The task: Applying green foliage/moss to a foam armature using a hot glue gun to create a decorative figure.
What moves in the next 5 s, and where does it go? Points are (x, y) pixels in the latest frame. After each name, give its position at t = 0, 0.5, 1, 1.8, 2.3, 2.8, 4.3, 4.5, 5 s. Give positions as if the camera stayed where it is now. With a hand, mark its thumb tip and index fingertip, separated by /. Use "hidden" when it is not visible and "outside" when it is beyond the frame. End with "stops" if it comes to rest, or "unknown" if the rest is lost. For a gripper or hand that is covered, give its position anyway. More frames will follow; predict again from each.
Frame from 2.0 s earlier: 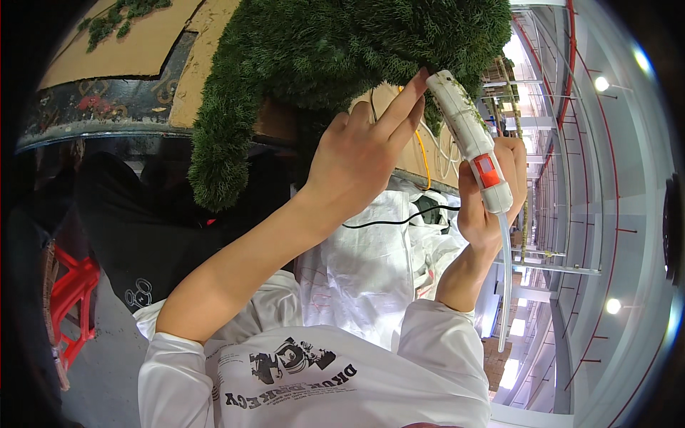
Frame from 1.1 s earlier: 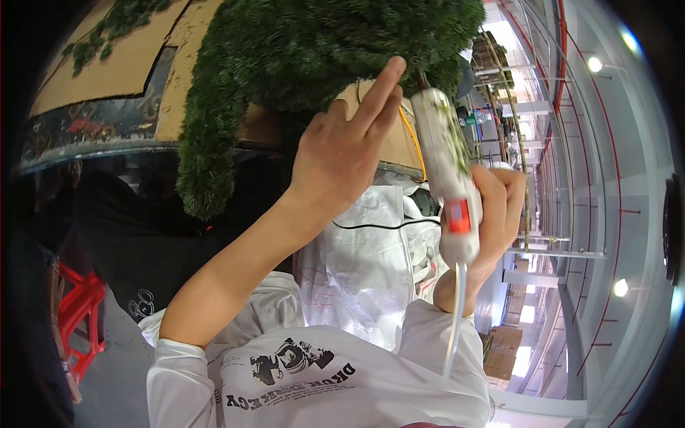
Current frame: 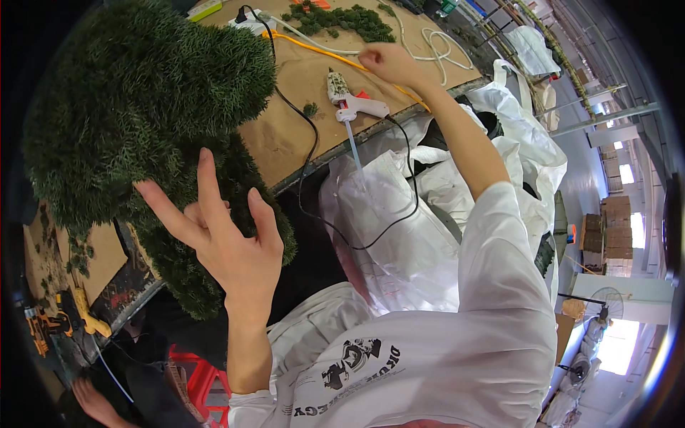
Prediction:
small green foliage tuft: hidden hidden hidden (375, 29) (393, 42) (379, 58) (167, 134) stops
left hand: (246, 191)/(206, 148) (250, 200)/(211, 157) (260, 198)/(223, 157) (262, 192)/(222, 147) (260, 195)/(228, 154) (259, 189)/(229, 158) (268, 177)/(242, 152) (270, 177)/(242, 150) (267, 168)/(246, 143)
right hand: (361, 63)/(357, 57) (335, 20)/(338, 2) (347, 21)/(349, 13) (369, 19)/(369, 13) (387, 38)/(386, 44) (381, 67)/(369, 48) (170, 154)/(183, 118) stops

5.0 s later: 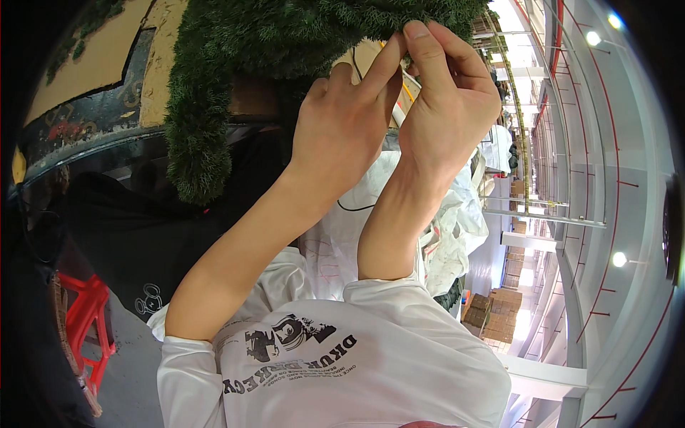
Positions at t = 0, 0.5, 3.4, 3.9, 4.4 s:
right hand: (413, 31)/(424, 27) (411, 27)/(421, 25) (412, 9)/(430, 28) (416, 32)/(414, 41) (387, 31)/(355, 49)

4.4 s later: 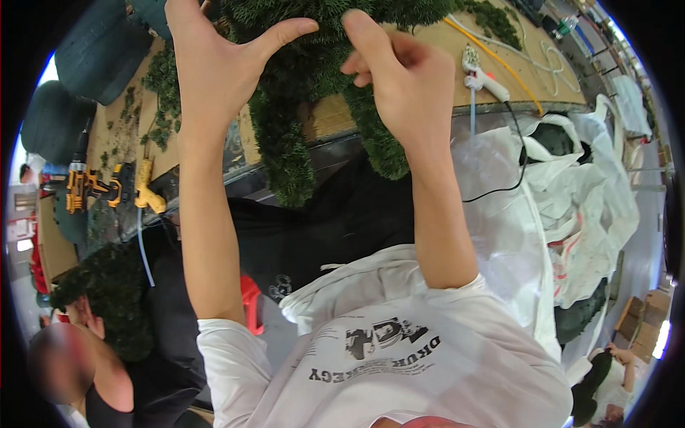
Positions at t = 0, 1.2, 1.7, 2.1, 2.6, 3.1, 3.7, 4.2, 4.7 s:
white hot glue gun: (476, 75) (476, 75) (467, 76) (461, 77) (473, 69) (516, 115) (426, 120) (422, 112) (418, 113)
green foliage-covered bear figure: (316, 59) (312, 41) (310, 28) (310, 35) (312, 43) (323, 32) (331, 4) stops
left hand: (306, 17)/outside (315, 16)/outside (296, 14)/outside (304, 5)/outside outside outside (330, 8)/outside outside outside
right hand: (353, 30)/(354, 56) outside (465, 73)/(475, 86) (469, 68)/(486, 75) (480, 85)/(485, 75) (480, 108)/(472, 97) (402, 140)/(389, 125) (398, 130)/(395, 109) (396, 131)/(391, 110)

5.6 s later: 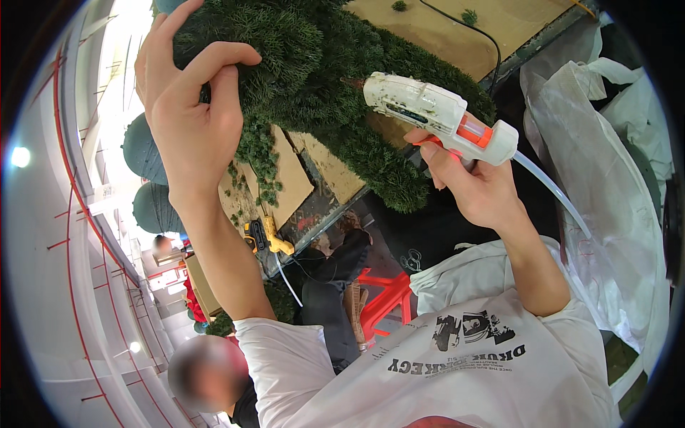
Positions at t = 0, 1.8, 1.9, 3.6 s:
white hot glue gun: (437, 116) hidden hidden (356, 56)
green foliage-covered bear figure: (300, 64) (277, 93) stops
left hand: (220, 56)/(250, 43) (223, 52)/(241, 31) stops

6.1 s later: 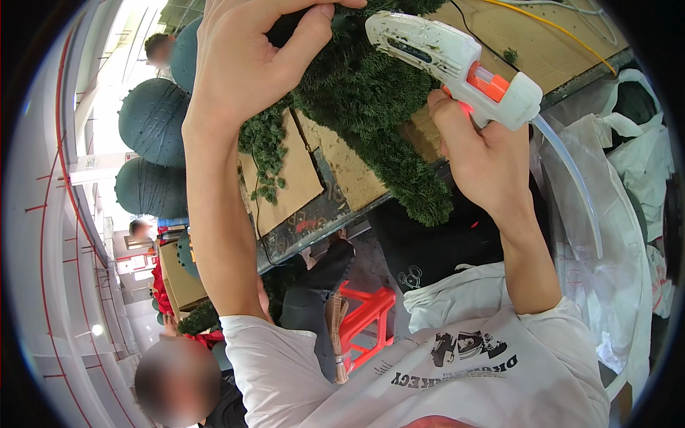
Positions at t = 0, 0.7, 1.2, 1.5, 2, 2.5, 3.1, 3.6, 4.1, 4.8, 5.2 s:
white hot glue gun: (452, 64) (450, 63) (467, 80) (567, 36) (553, 48) stops
green foliage-covered bear figure: (353, 73) (351, 72) (360, 61) (386, 53) (373, 55) (364, 41) (367, 30) (371, 19) (360, 21) (362, 66) (356, 80)
small green foliage tuft: hidden hidden hidden hidden hidden hidden hidden hidden outside outside (377, 11)
left hand: (305, 12)/outside (310, 15)/(333, 1) (307, 14)/(333, 0) (310, 0)/outside outside (293, 11)/(323, 6) (296, 18)/(317, 14) (301, 21)/(320, 15) (308, 18)/(332, 10) (316, 11)/(338, 2) (317, 11)/outside
right hand: (435, 103)/(431, 102) (430, 102)/(431, 105) (455, 123)/(450, 118) (549, 52)/(545, 62) (550, 25)/(561, 29) outside outside outside outside outside (388, 13)/outside

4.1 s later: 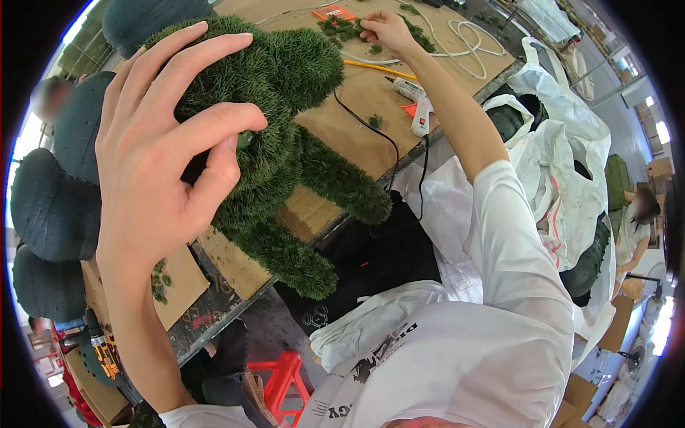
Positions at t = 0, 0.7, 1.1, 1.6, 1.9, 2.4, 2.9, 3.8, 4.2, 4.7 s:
green foliage-covered bear figure: (246, 139) (246, 184) (241, 199) (239, 194) (239, 195) (237, 194) (235, 198) (235, 189) stops
small green foliage tuft: (359, 26) (329, 78) (263, 127) (260, 125) (256, 125) (250, 122) (249, 120) (233, 124) (238, 120) (230, 135)
left hand: (198, 138)/(220, 125) (205, 127)/(227, 116) (206, 128)/(227, 110) (205, 123)/(231, 104) (204, 121)/(231, 100) (204, 120)/(231, 99) (205, 118)/(230, 98) (196, 117)/(220, 98) (200, 115)/(213, 97) (201, 110)/(215, 96)
right hand: (361, 23)/(359, 24) (347, 75)/(337, 49) (273, 130)/(263, 111) (266, 126)/(262, 113) (263, 127)/(260, 115) (258, 126)/(255, 113) (256, 114)/(268, 101) (239, 123)/(264, 112) (247, 123)/(260, 105) (243, 133)/(236, 120)

